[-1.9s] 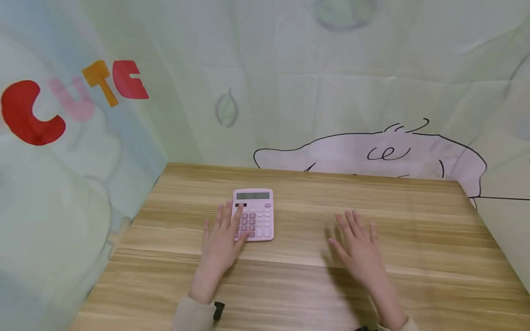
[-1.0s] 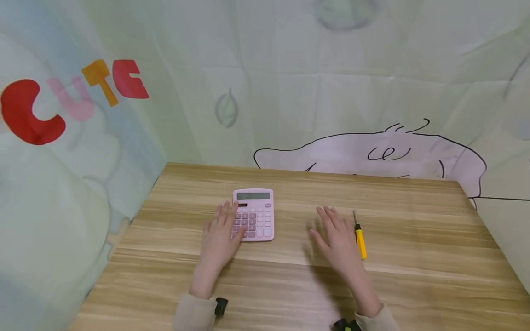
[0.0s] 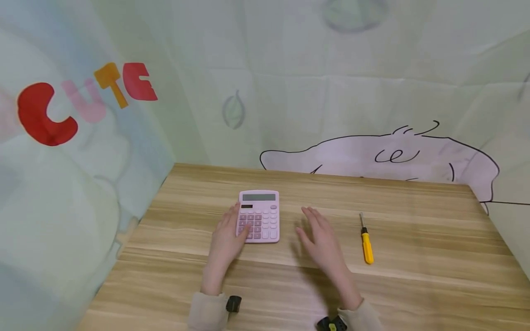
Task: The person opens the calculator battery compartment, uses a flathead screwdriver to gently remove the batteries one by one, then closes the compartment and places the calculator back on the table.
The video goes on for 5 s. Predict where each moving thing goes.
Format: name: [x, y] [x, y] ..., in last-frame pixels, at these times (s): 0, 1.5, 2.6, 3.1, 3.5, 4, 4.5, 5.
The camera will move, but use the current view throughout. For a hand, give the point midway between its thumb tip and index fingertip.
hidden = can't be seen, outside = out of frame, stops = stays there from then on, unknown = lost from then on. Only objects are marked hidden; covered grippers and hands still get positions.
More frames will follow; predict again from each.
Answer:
right hand: [289, 216] [272, 214] [269, 212] [269, 213] [269, 213] [268, 210] [269, 207] [268, 205]

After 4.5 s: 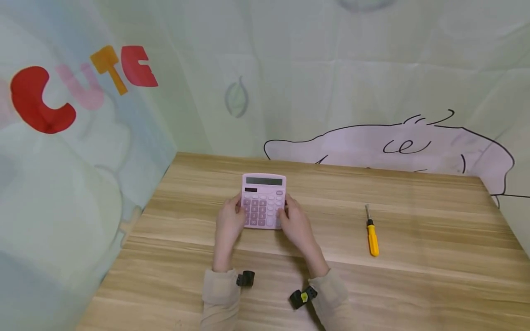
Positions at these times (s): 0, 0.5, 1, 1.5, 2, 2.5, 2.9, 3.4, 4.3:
left hand: [233, 199] [232, 196] [232, 195] [232, 195] [233, 194] stops
right hand: [273, 198] [272, 196] [271, 194] [274, 190] [278, 187] [279, 189] stops

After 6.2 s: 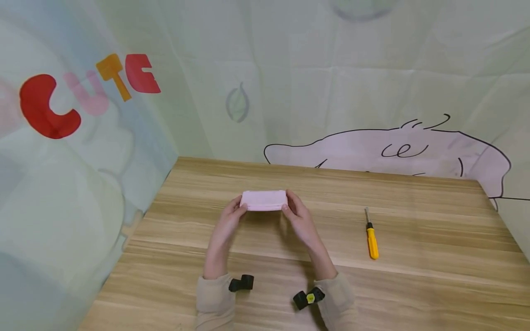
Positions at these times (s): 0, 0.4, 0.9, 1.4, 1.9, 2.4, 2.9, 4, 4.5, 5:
pink battery cover: hidden [266, 194] [267, 199] [268, 206] [268, 211] stops
left hand: [236, 200] [238, 204] [239, 209] [239, 213] [239, 214] [239, 215] [240, 216] [248, 212] stops
right hand: [274, 197] [276, 201] [276, 205] [277, 206] [277, 208] [277, 209] [276, 209] [270, 208] [264, 208] [260, 208]

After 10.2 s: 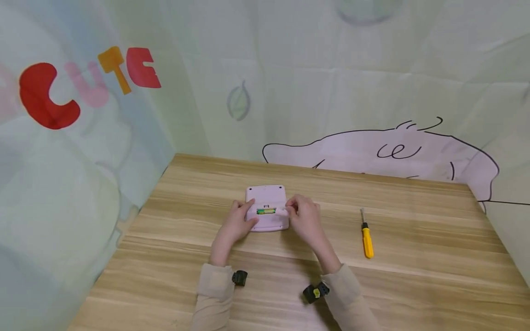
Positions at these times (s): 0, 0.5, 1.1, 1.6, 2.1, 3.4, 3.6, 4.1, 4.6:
pink battery cover: [284, 212] [295, 217] [305, 224] [308, 230] stops
right hand: [276, 206] [288, 210] [297, 217] [299, 222] [300, 223] [312, 223] [317, 226] [330, 230] [340, 232]

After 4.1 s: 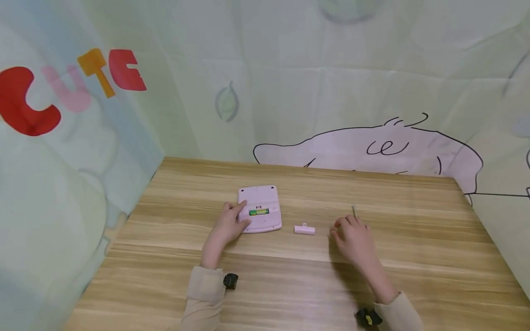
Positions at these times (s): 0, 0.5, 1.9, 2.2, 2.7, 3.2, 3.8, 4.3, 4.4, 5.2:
yellow-handled screwdriver: [354, 213] [354, 213] [370, 232] [371, 233] [370, 230] [365, 227] [359, 223] [353, 226] [352, 223] [332, 223]
right hand: [323, 229] [333, 230] [353, 229] [355, 229] [357, 227] [352, 222] [346, 219] [337, 222] [335, 221] [314, 220]

